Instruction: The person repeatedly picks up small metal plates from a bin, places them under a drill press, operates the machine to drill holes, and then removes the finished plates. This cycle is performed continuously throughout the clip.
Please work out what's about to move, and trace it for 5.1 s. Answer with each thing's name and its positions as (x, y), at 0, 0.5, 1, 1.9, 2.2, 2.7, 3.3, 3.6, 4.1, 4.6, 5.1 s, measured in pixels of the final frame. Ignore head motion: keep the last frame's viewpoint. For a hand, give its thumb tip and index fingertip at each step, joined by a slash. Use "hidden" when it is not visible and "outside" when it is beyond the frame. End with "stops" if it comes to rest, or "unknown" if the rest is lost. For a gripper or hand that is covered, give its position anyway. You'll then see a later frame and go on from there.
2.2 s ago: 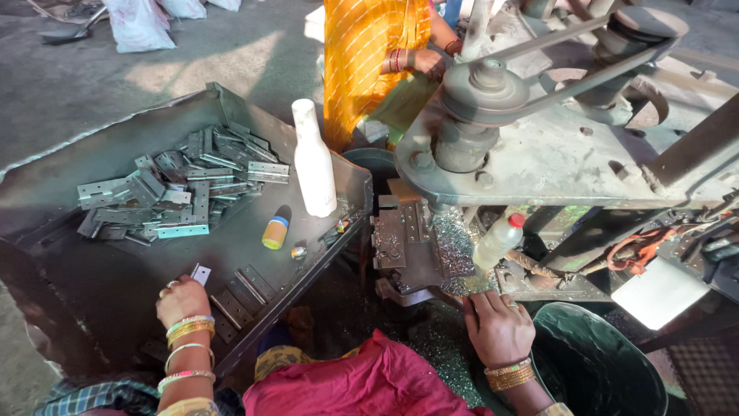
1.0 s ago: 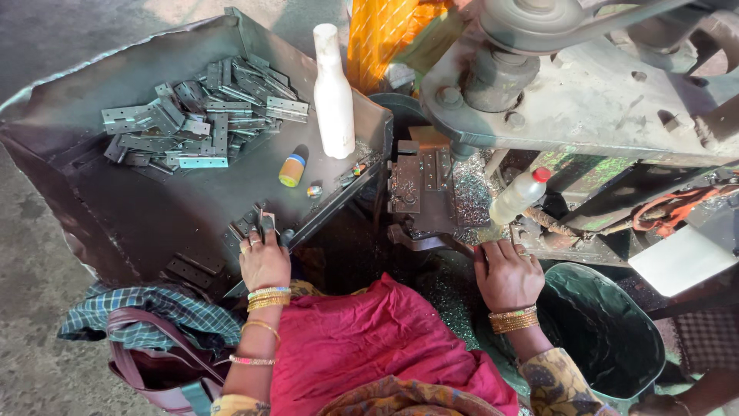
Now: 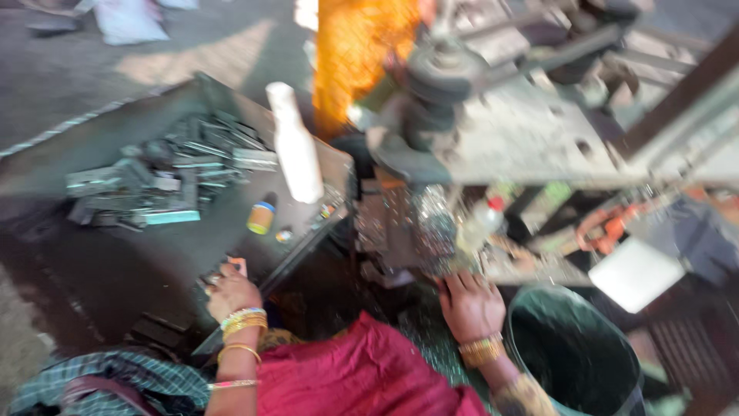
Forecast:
steel hinge plate: (236, 268) (239, 269) (259, 280) (250, 285) stops
metal drill press lever: (430, 278) (438, 276) (442, 276) (443, 280) (445, 278) (445, 277) (447, 276) (447, 277) (445, 274) stops
left hand: (238, 275)/(228, 272) (242, 268)/(229, 268) (260, 305)/(261, 289) (266, 309)/(254, 290) (267, 307)/(257, 289) (268, 307)/(258, 289) (267, 306)/(257, 288) stops
right hand: (440, 283)/(448, 282) (456, 276)/(463, 274) (459, 283)/(467, 278) (462, 283)/(468, 275) (468, 281)/(475, 274) (469, 281)/(473, 272) (470, 282)/(476, 273) (470, 284)/(475, 276) (468, 279)/(475, 274) (464, 281)/(471, 275) (460, 282)/(468, 276)

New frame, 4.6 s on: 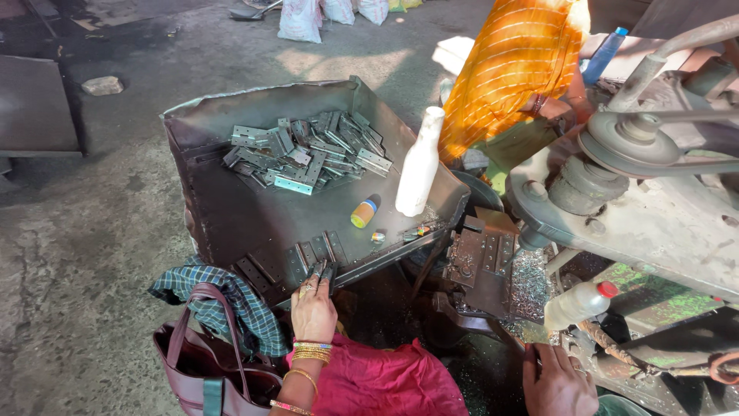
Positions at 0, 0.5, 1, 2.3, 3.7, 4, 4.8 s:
steel hinge plate: (322, 274) (322, 272) (322, 272) (322, 268) (306, 259) (317, 264) (318, 266)
metal drill press lever: (506, 334) (504, 333) (504, 332) (504, 334) (489, 367) (490, 362) (502, 335)
left hand: (326, 296)/(325, 277) (324, 296)/(322, 276) (323, 295)/(322, 275) (324, 294)/(320, 273) (308, 273)/(311, 257) (316, 281)/(320, 267) (319, 289)/(320, 276)
right hand: (530, 348)/(538, 344) (526, 347)/(536, 343) (525, 348)/(534, 342) (519, 355)/(532, 346) (485, 404)/(504, 376) (487, 399)/(504, 371) (523, 342)/(528, 338)

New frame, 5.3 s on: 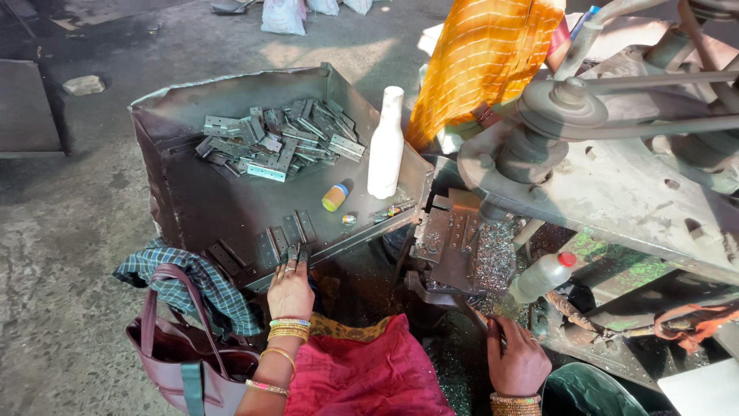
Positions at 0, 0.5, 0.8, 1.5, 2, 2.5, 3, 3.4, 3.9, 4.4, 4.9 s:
steel hinge plate: (297, 254) (299, 252) (297, 252) (301, 243) (439, 259) (444, 247) (444, 241) (442, 229) (451, 226) (457, 222) hidden
metal drill press lever: (475, 314) (475, 313) (472, 312) (468, 337) (457, 334) (456, 344) (457, 345) (453, 339) (460, 340) (460, 355) (468, 323)
left hand: (299, 277)/(301, 262) (300, 278)/(301, 261) (299, 276)/(301, 260) (307, 252)/(308, 253) (445, 290)/(445, 274) (445, 266)/(440, 260) (442, 266)/(439, 264) (444, 258)/(441, 255) (448, 254)/(444, 255) (455, 242)/(454, 240) (441, 291)/(443, 275)
right hand: (494, 323)/(497, 320) (493, 323)/(497, 319) (491, 324)/(493, 319) (472, 356)/(479, 338) (463, 360)/(470, 344) (457, 365)/(467, 366) (457, 366)/(466, 365) (456, 360)/(465, 365) (460, 370)/(466, 372) (460, 375)/(469, 372) (483, 318)/(490, 311)

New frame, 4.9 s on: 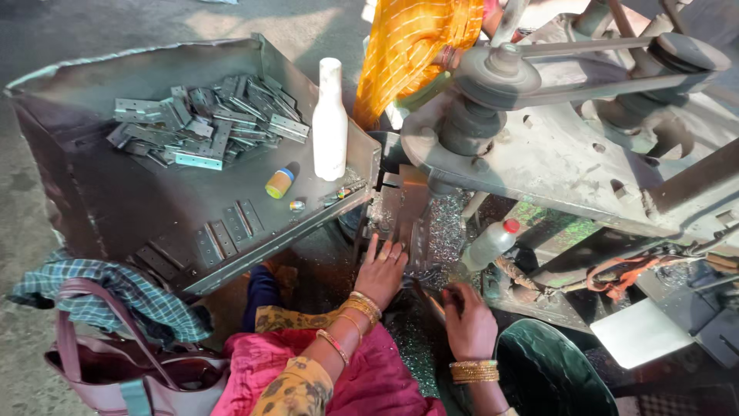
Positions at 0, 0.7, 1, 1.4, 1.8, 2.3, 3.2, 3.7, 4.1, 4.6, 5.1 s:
steel hinge plate: (242, 220) (242, 220) (242, 220) (242, 220) (242, 220) (242, 220) (235, 212) (263, 210) stops
steel hinge plate: (221, 239) (221, 239) (221, 239) (221, 239) (221, 239) (221, 239) (221, 239) (211, 225) (222, 220) (221, 224) (211, 220)
steel hinge plate: (207, 247) (207, 247) (207, 247) (207, 247) (207, 247) (207, 247) (207, 247) (180, 233) (196, 221) (194, 227) (190, 216)
dark steel hinge plate: (159, 260) (159, 260) (159, 260) (159, 260) (159, 260) (159, 260) (159, 260) (157, 243) (185, 237) (183, 244) (174, 237)
metal drill press lever: (431, 300) (421, 293) (420, 325) (426, 311) (422, 314) (420, 324) (423, 295) (435, 289) (433, 291) stops
left hand: (401, 269)/(403, 252) (398, 254)/(401, 245) (404, 241)/(400, 236) (405, 234)/(402, 227) (405, 230)/(401, 224) (410, 219)/(405, 211) (251, 219)/(243, 210) (226, 229)/(177, 222) (236, 231)/(207, 210) (240, 233)/(189, 221) (203, 236)/(186, 215)
right hand: (445, 293)/(451, 286) (432, 299)/(442, 292) (420, 344)/(432, 342) (425, 339)/(429, 339) (421, 339)/(429, 338) (422, 338)/(431, 335) (443, 294)/(450, 300) (453, 294)/(460, 300) (453, 296)/(460, 300) (455, 305)/(462, 301) (454, 310)/(462, 304)

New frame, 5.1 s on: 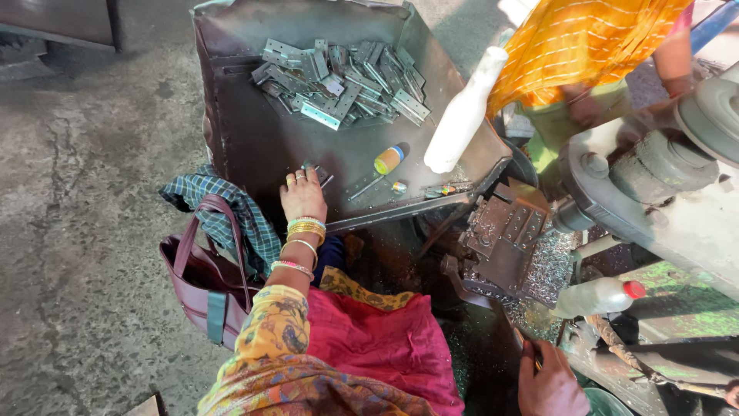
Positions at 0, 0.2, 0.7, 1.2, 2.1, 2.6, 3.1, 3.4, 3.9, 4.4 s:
steel hinge plate: (322, 180) (324, 181) (326, 186) (334, 194) (333, 205) (340, 188) (495, 269) (492, 251) (496, 245) (499, 233)
steel hinge plate: (307, 171) (307, 171) (313, 184) (321, 195) (323, 208) (329, 192) hidden hidden hidden hidden
dark steel hinge plate: (293, 185) (295, 185) (298, 189) (306, 190) (321, 190) (323, 200) stops
metal drill press lever: (510, 326) (511, 326) (512, 330) (511, 330) (509, 330) (514, 332) (509, 343) (501, 343) (493, 348) (483, 354)
left hand: (312, 192)/(304, 169) (317, 188)/(308, 166) (311, 187)/(306, 182) (328, 209)/(315, 187) (330, 216)/(325, 210) (335, 205)/(336, 190) (501, 304)/(502, 284) (502, 271)/(498, 262) (500, 270)/(495, 259) (508, 257)/(506, 244)
right hand: (528, 348)/(539, 345) (528, 349)/(538, 347) (524, 351)/(533, 349) (522, 353)/(533, 352) (516, 355)/(528, 347) (517, 346)/(527, 343) (508, 366)/(522, 352) (497, 366)/(515, 350) (485, 373)/(491, 373) (479, 370)/(486, 374)

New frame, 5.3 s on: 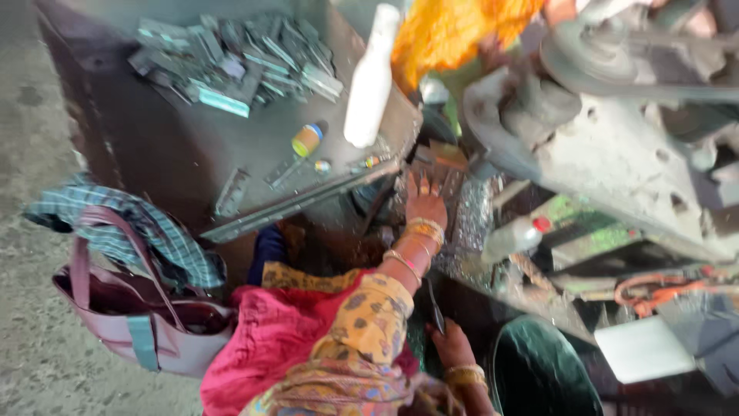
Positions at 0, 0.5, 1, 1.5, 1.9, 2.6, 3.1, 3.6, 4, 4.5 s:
dark steel hinge plate: (232, 192) (232, 192) (232, 192) (232, 192) (232, 192) (232, 192) (232, 192) (236, 185) (354, 179) (430, 211)
metal drill press lever: (435, 307) (432, 313) (441, 295) (437, 279) (428, 311) (427, 304) (421, 315) (451, 292) (450, 284) (448, 276)
left hand: (440, 204)/(440, 190) (440, 212)/(436, 201) (445, 241)/(448, 226) (421, 239)/(421, 233) (427, 225)/(426, 214) (434, 209)/(433, 198) (438, 204)/(436, 190) (230, 187)/(223, 185) (360, 192)/(360, 181) (435, 237)/(432, 230)
right hand: (430, 325)/(440, 330) (428, 324)/(437, 313) (455, 291)/(460, 288) (446, 290)/(460, 282) (426, 334)/(434, 330) (430, 329)/(435, 322) (416, 328)/(427, 326) (469, 280)/(476, 277) (462, 277)/(468, 276) (457, 280)/(465, 275)

